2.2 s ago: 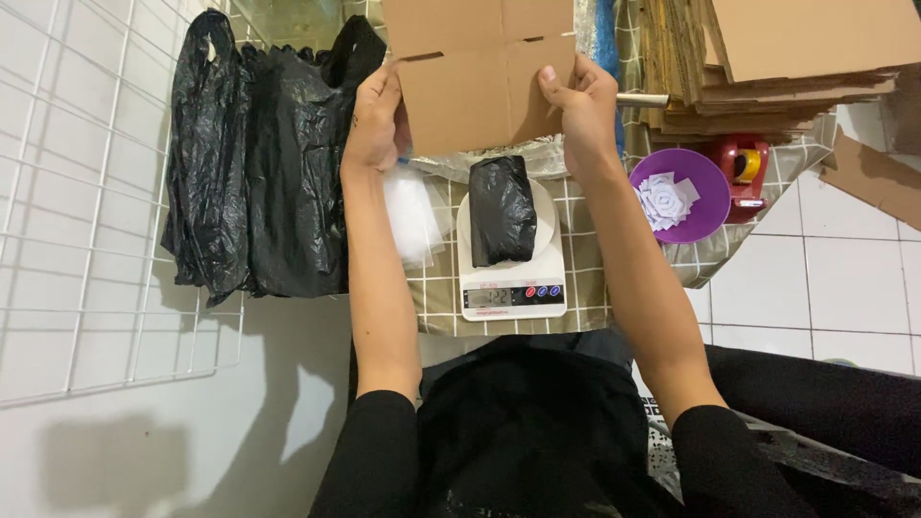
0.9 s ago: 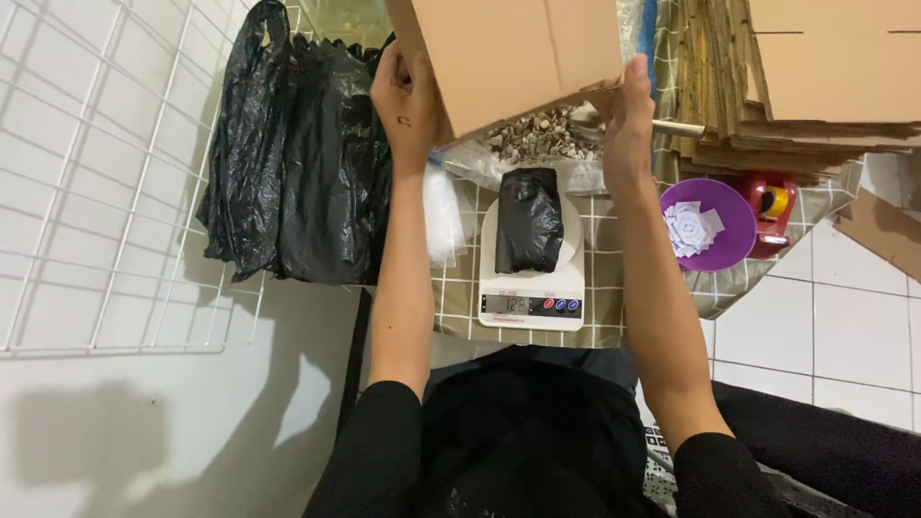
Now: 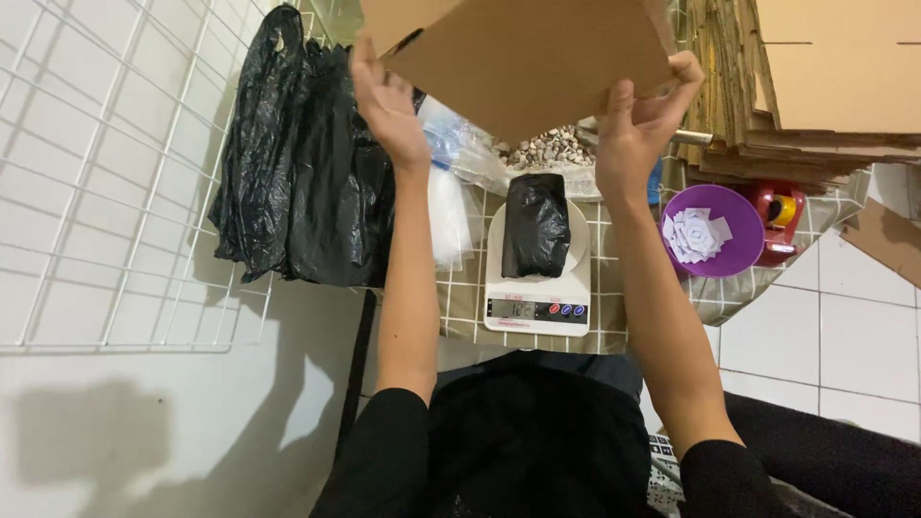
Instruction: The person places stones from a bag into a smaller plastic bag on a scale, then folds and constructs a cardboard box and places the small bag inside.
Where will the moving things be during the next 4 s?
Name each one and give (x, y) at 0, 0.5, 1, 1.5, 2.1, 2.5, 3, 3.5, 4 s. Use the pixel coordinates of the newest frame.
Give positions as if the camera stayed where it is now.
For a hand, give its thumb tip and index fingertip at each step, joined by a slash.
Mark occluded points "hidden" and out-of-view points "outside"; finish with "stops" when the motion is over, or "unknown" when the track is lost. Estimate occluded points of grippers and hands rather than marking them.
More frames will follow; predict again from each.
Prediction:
brown cardboard box: (521, 55) (513, 54) (477, 74) (506, 77) (543, 82) (502, 55) (484, 90) (495, 110) (479, 125)
left hand: (360, 77)/(362, 33) (478, 94)/(359, 33) (451, 110)/(413, 60) (442, 113)/(422, 72) (464, 109)/(414, 35) (460, 95)/(431, 54) (364, 122)/(353, 79) (389, 194)/(365, 105) (357, 176)/(360, 108)
right hand: (623, 72)/(662, 65) (589, 106)/(621, 109) (606, 121)/(613, 127) (622, 126)/(633, 119) (624, 133)/(686, 48) (605, 122)/(657, 12) (588, 111)/(567, 118) (628, 91)/(628, 133) (585, 150)/(564, 82)

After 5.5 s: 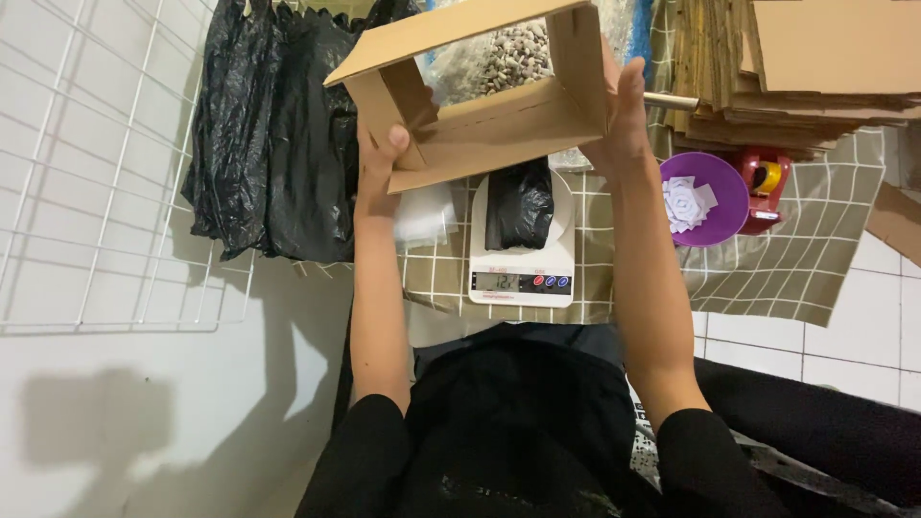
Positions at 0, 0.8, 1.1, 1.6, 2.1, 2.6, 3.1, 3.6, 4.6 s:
brown cardboard box: (478, 86) (478, 88) (478, 94) (476, 94) (480, 104) (477, 102) (488, 81) (502, 73) (498, 61)
left hand: (398, 128)/(383, 84) (413, 130)/(388, 88) (392, 129)/(417, 93) (393, 123)/(416, 95) (399, 125)/(396, 88) (398, 124)/(413, 98) (405, 177)/(340, 67) (417, 139)/(385, 97) (383, 133)/(398, 108)
right hand: (641, 66)/(561, 33) (606, 87)/(556, 46) (584, 83)/(554, 47) (582, 77)/(561, 33) (537, 99)/(537, 85) (539, 94)/(532, 72) (562, 83)/(548, 67) (564, 92)/(572, 83) (620, 73)/(558, 40)

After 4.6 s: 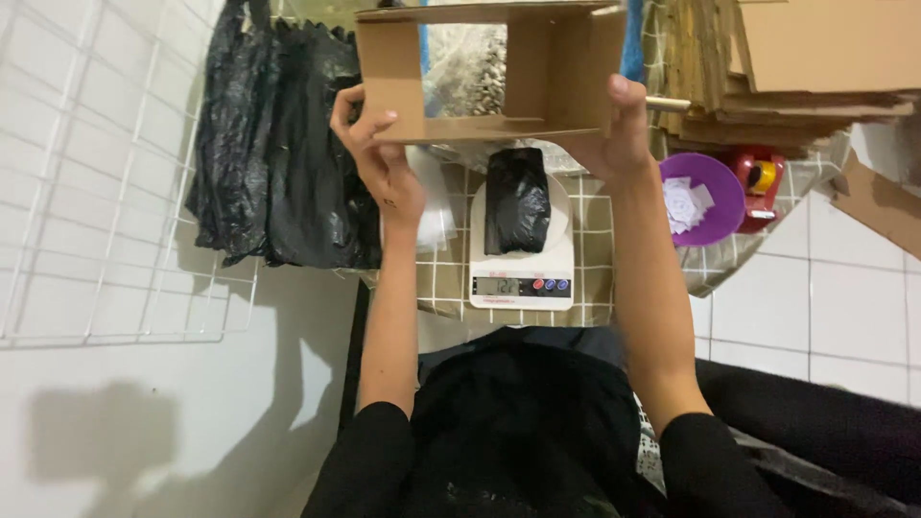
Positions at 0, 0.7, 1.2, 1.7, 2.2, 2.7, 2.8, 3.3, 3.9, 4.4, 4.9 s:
brown cardboard box: (492, 72) (476, 81) (479, 79) (486, 78) (473, 85) (480, 90) (480, 90) (479, 81) (473, 100) (465, 100) (439, 104)
left hand: (382, 144)/(396, 120) (381, 125)/(351, 82) (401, 134)/(346, 82) (399, 142)/(371, 91) (382, 142)/(360, 122) (396, 154)/(362, 125) (393, 149)/(363, 123) (416, 158)/(362, 97) (394, 159)/(371, 100) (385, 153)/(376, 111) (404, 159)/(395, 121)
right hand: (612, 81)/(551, 50) (532, 98)/(539, 71) (540, 91)/(549, 97) (551, 101)/(553, 62) (533, 112)/(537, 62) (548, 115)/(545, 57) (545, 114)/(538, 69) (551, 97)/(545, 59) (538, 149)/(538, 46) (530, 143)/(544, 54) (510, 163)/(524, 59)

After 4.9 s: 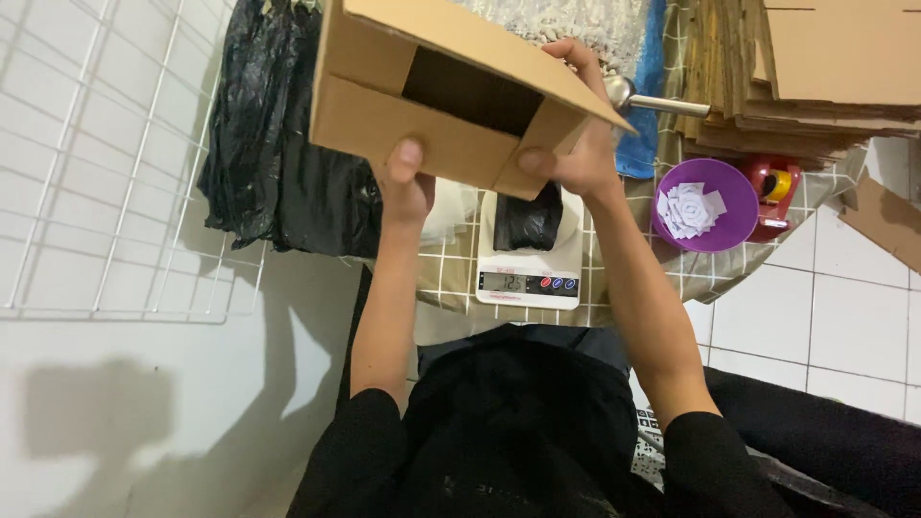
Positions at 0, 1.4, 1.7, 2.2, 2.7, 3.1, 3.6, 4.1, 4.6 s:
brown cardboard box: (458, 94) (407, 194) (411, 194) (420, 187) (415, 182) (424, 183) (425, 183) (433, 181) (439, 179)
left hand: (418, 148)/(410, 110) (396, 149)/(361, 153) (395, 148)/(361, 148) (397, 147)/(377, 139) (395, 144)/(358, 88) (442, 137)/(421, 75) (432, 112)/(431, 85) (435, 118)/(430, 87) (432, 107)/(430, 86)
right hand: (528, 157)/(548, 51) (432, 309)/(447, 176) (403, 319)/(437, 186) (417, 270)/(451, 178) (422, 245)/(455, 172) (449, 226)/(476, 172) (463, 223)/(472, 162) (481, 118)/(486, 126) (490, 121)/(509, 119)

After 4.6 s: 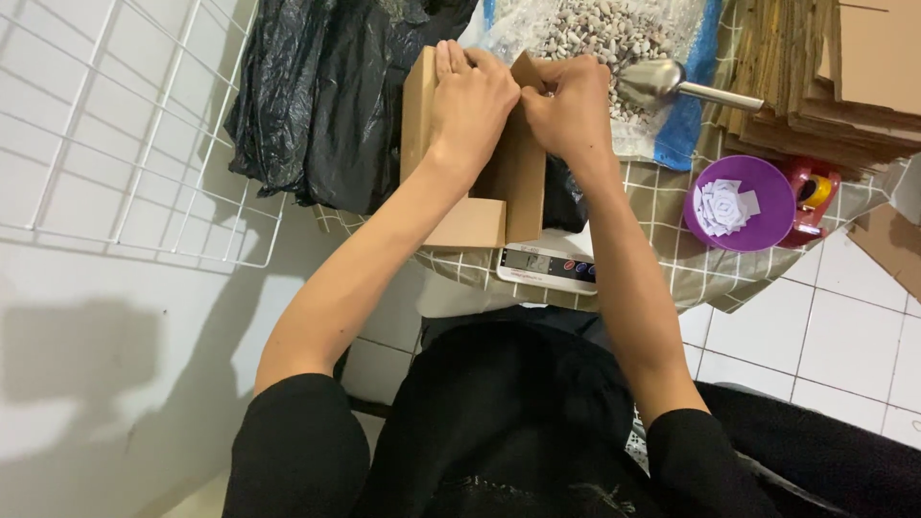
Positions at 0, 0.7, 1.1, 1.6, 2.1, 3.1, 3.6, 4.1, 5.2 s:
brown cardboard box: (475, 151) (471, 154) (467, 154) (463, 156) (464, 155) (463, 160) (464, 157) (459, 153) (520, 120)
left hand: (475, 75)/(476, 52) (480, 86)/(480, 98) (458, 89)/(461, 101) (445, 92)/(452, 91) (458, 79)/(454, 91) (451, 83)/(486, 82) (468, 79)/(488, 83) (458, 93)/(482, 97) unknown
right hand: (539, 95)/(561, 95) (534, 96)/(505, 70) (536, 101)/(496, 74) (535, 108)/(520, 110) (506, 106)/(494, 114) (500, 117)/(495, 73) (483, 157)/(507, 98) (464, 184)/(503, 120) (594, 169)/(610, 96)

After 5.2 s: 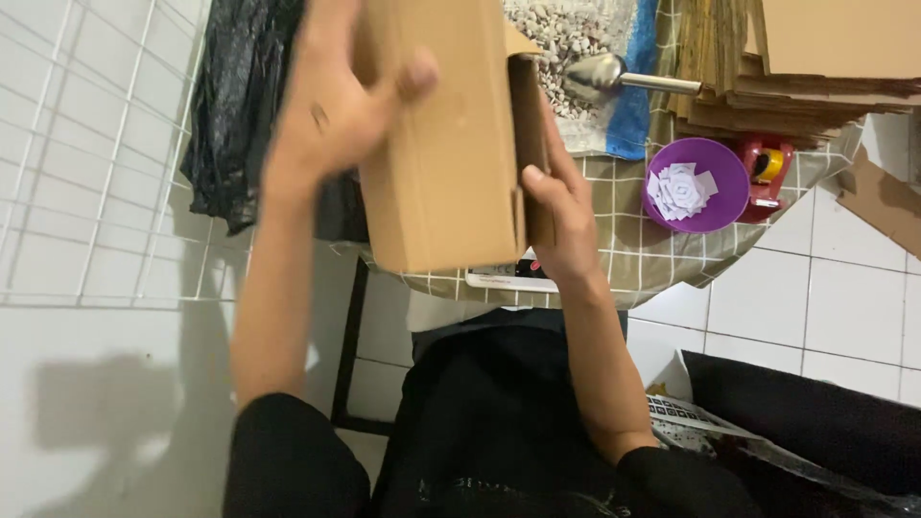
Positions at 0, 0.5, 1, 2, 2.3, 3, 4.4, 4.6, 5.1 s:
brown cardboard box: (449, 132) (423, 152) (399, 195) (392, 224) (394, 228) (410, 217) (485, 94) (477, 96) (470, 86)
right hand: (524, 172)/(535, 99) (505, 184)/(493, 122) (439, 227)/(480, 126) (432, 178)/(447, 154) (435, 170)/(444, 168) (457, 152)/(464, 124) (509, 114)/(596, 37) (500, 116)/(578, 32) (501, 127)/(552, 59)

